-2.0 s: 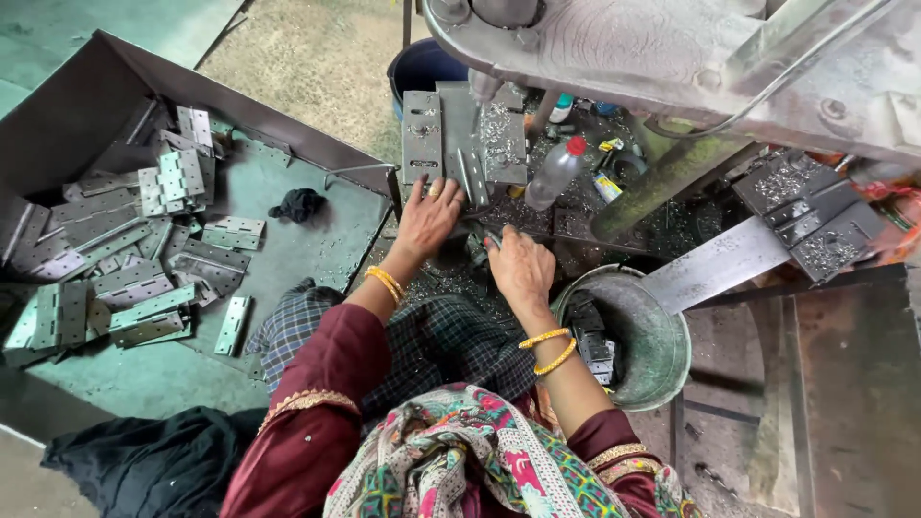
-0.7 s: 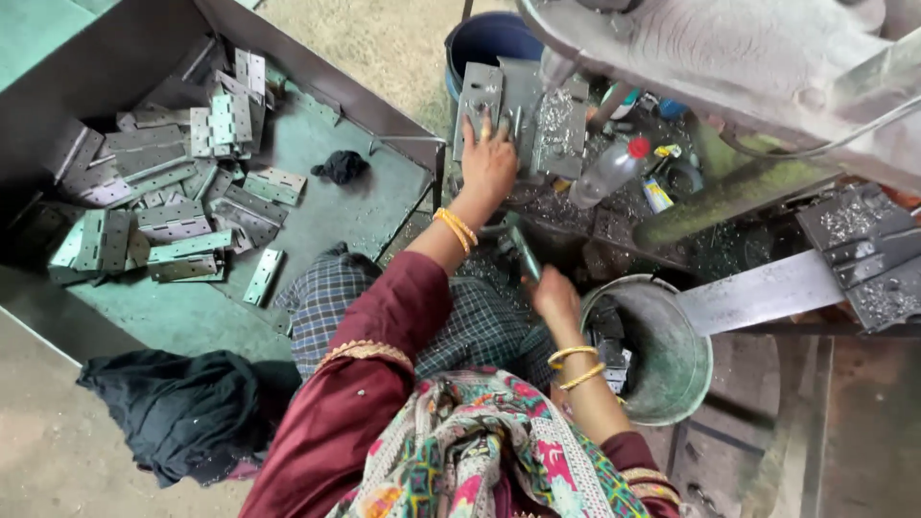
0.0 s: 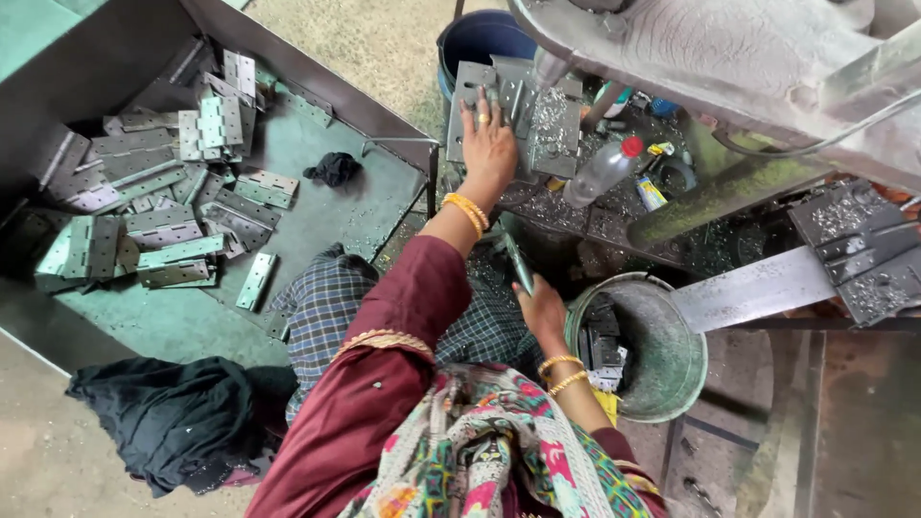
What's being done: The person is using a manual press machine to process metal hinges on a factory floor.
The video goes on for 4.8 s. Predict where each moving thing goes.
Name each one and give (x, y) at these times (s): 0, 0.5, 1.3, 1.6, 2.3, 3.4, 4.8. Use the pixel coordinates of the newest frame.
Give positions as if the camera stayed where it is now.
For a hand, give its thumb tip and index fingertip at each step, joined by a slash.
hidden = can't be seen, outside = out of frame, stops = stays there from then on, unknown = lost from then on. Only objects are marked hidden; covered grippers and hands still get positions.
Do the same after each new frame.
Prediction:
metal press lever handle: (518, 265) (513, 269) (535, 236) (535, 239) (537, 243) (530, 244) (524, 254)
steel hinge: (514, 107) (516, 102) (539, 103) stops
steel hinge: (256, 281) (256, 281) (287, 265) (287, 264) (508, 242) (523, 166) (514, 117)
left hand: (506, 148)/(501, 130) (512, 140)/(503, 122) (274, 277)/(273, 270) (278, 263)/(275, 266) (482, 238)/(488, 204) (499, 157)/(504, 129) (510, 152)/(498, 139)
right hand: (514, 284)/(533, 285) (514, 292)/(530, 292) (540, 242)/(551, 246) (540, 248)/(550, 250) (522, 264)/(544, 220) (533, 253)/(553, 236) (526, 275)/(540, 273)

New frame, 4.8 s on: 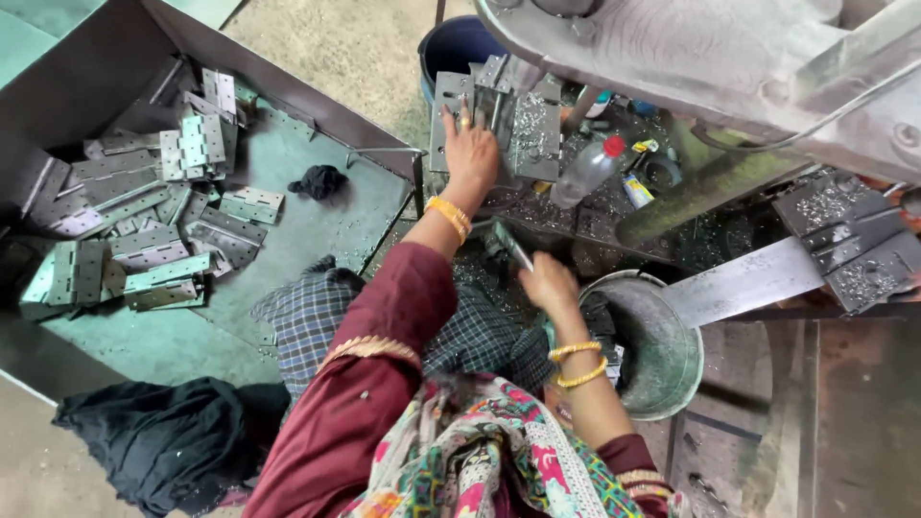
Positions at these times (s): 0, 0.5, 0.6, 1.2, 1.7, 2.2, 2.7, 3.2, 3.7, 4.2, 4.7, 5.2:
steel hinge: (492, 112) (504, 90) (512, 74) (514, 122) (499, 151) (498, 148) (498, 149) (490, 117) (501, 124) (501, 107) (513, 103) (513, 103)
steel hinge: (275, 332) (275, 332) (275, 332) (275, 332) (275, 332) (275, 332) (275, 332) hidden hidden hidden hidden (281, 288)
left hand: (493, 148)/(480, 135) (491, 130)/(489, 113) (498, 124)/(496, 104) (501, 168)/(497, 138) (496, 182)/(481, 162) (508, 177)/(493, 157) (515, 186)/(510, 152) (501, 157)/(490, 139) (490, 160)/(486, 138) (494, 140)/(487, 123) (434, 150)/(433, 120) (276, 287)/(272, 278)

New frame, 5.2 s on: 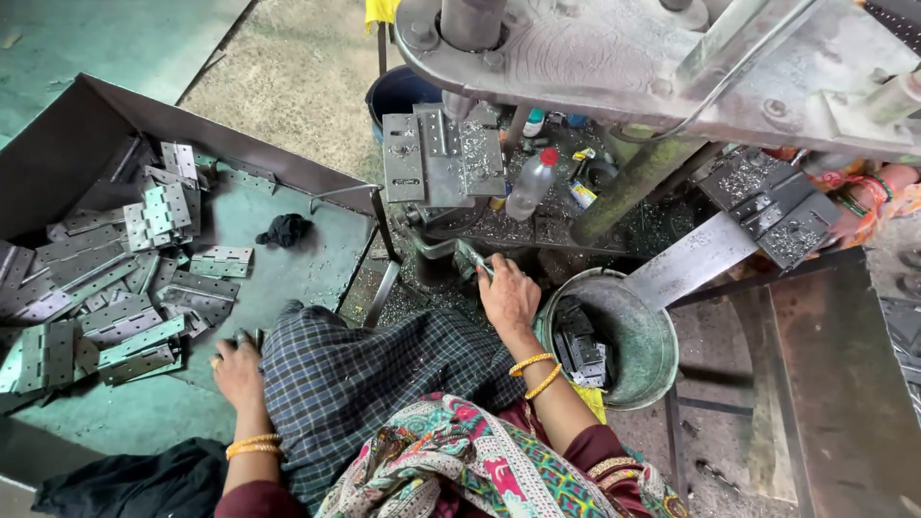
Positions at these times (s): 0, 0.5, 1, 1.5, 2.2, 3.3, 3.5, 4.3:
metal press lever handle: (475, 259) (476, 259) (475, 261) (477, 260) (474, 258) (467, 265) (467, 266) (466, 278)
steel hinge: (247, 341) (246, 327) (242, 331) (243, 343) (234, 347) (395, 193) (424, 189) (416, 156)
left hand: (247, 347)/(243, 340) (254, 328)/(253, 328) (247, 329)/(245, 335) (249, 337)/(244, 339) (242, 334)/(230, 330) (396, 202)/(404, 185) (436, 216)/(435, 191) (426, 180)/(419, 165)
right hand: (479, 269)/(492, 266) (482, 271)/(494, 261) (482, 271)/(493, 263) (482, 272)/(492, 265) (482, 272)/(492, 263) (472, 282)/(485, 264) (477, 286)/(486, 272) (467, 290)/(485, 287)

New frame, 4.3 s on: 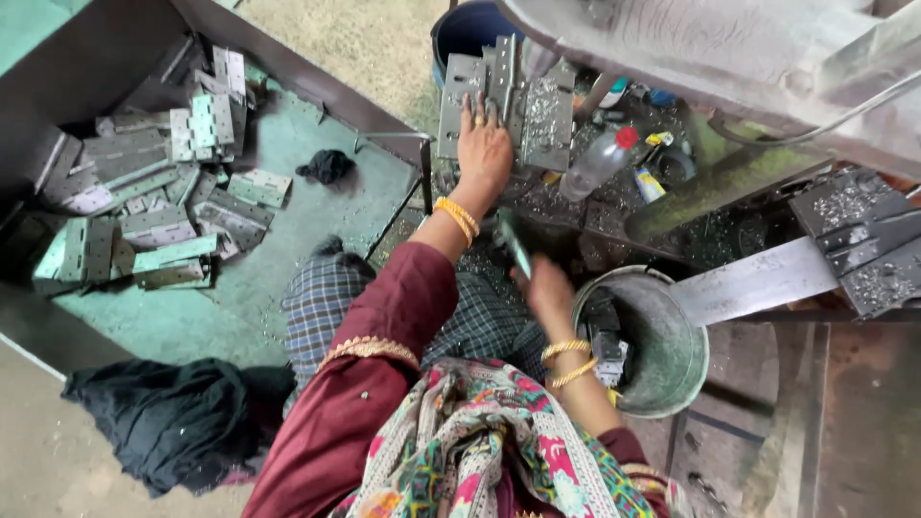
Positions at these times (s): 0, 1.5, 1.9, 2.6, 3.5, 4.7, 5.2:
metal press lever handle: (515, 249) (519, 228) (525, 226) (524, 229) (517, 244) (510, 229) (522, 232)
steel hinge: (502, 109) (516, 93) (503, 130) (502, 113) (502, 87) (493, 86) (505, 82)
left hand: (497, 136)/(493, 117) (517, 133)/(519, 118) (500, 155)/(491, 151) (500, 143)/(495, 128) (499, 117)/(494, 104) (495, 128)/(487, 112) (410, 117)/(414, 93)
right hand: (514, 262)/(533, 262) (521, 245)/(537, 236) (528, 244)/(542, 235) (523, 253)/(539, 253) (514, 259)/(532, 261) (511, 254)/(534, 255) (520, 249)/(535, 236)

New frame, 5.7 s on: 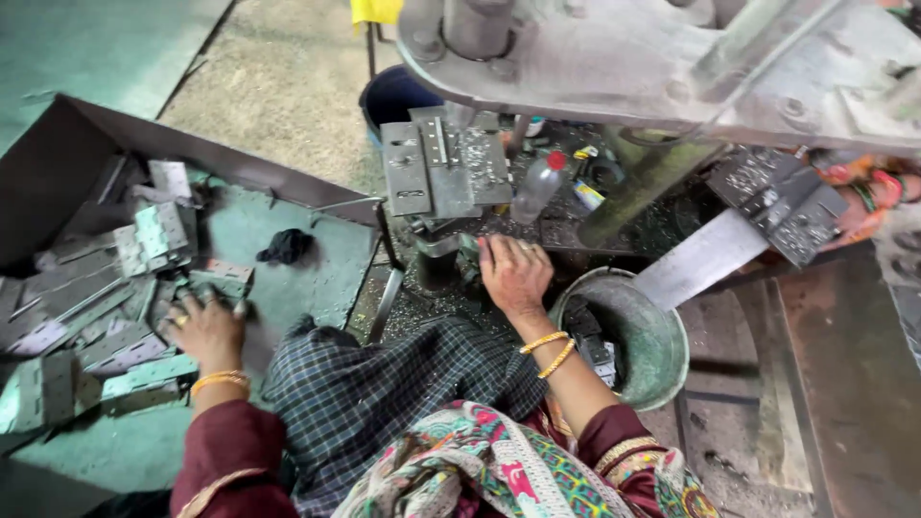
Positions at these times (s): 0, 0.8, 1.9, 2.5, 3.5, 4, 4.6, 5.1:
metal press lever handle: (472, 245) (468, 245) (468, 263) (465, 260) (468, 279) (467, 289) (456, 262) (460, 261)
steel hinge: hidden (226, 331) (426, 191) (423, 168) (420, 134) (422, 133) (420, 141) (423, 185)
left hand: (246, 304)/(206, 285) (260, 339)/(238, 316) (428, 223)/(419, 200) (425, 197)/(418, 185) (418, 173)/(414, 156) (418, 172)/(414, 153) (442, 172)/(436, 161) (436, 211)/(421, 204)
right hand: (482, 241)/(491, 241) (474, 244)/(485, 247) (468, 263)/(481, 257) (472, 281)/(486, 271) (466, 296)/(484, 293) (470, 303)/(487, 301) (460, 273)/(480, 267) (474, 277)/(482, 268)

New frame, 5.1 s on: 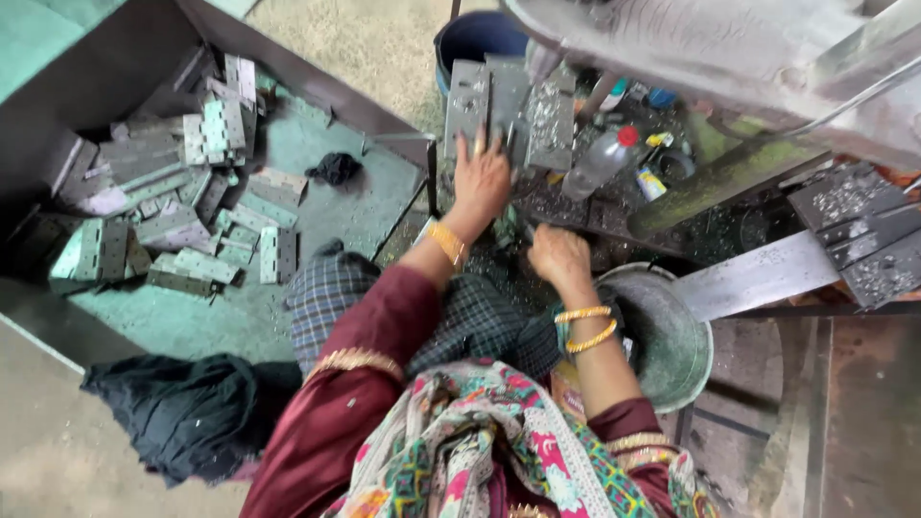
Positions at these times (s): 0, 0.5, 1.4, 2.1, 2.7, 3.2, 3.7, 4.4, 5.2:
metal press lever handle: (524, 230) (515, 246) (521, 258) (527, 240) (531, 228) (533, 225) (529, 226) (521, 231) (522, 258)
steel hinge: (504, 144) (501, 110) (511, 100) (517, 90) stops
steel hinge: (278, 187) (278, 187) (278, 187) (278, 187) (286, 183) (339, 221) (321, 244) (505, 136) (510, 124)
left hand: (512, 174)/(498, 163) (504, 144)/(496, 126) (503, 140)/(503, 122) (386, 147)/(383, 135) (308, 189)/(266, 158) (354, 244)/(347, 208) (333, 249)/(330, 241) (504, 161)/(499, 145) (497, 158)/(494, 150)
right hand: (534, 251)/(544, 243) (515, 273)/(531, 273) (518, 276)/(535, 276) (526, 256)/(548, 250) (542, 237)/(559, 242) (542, 234)/(558, 239) (536, 237)/(554, 235) (530, 251)/(543, 240) (521, 275)/(536, 275)

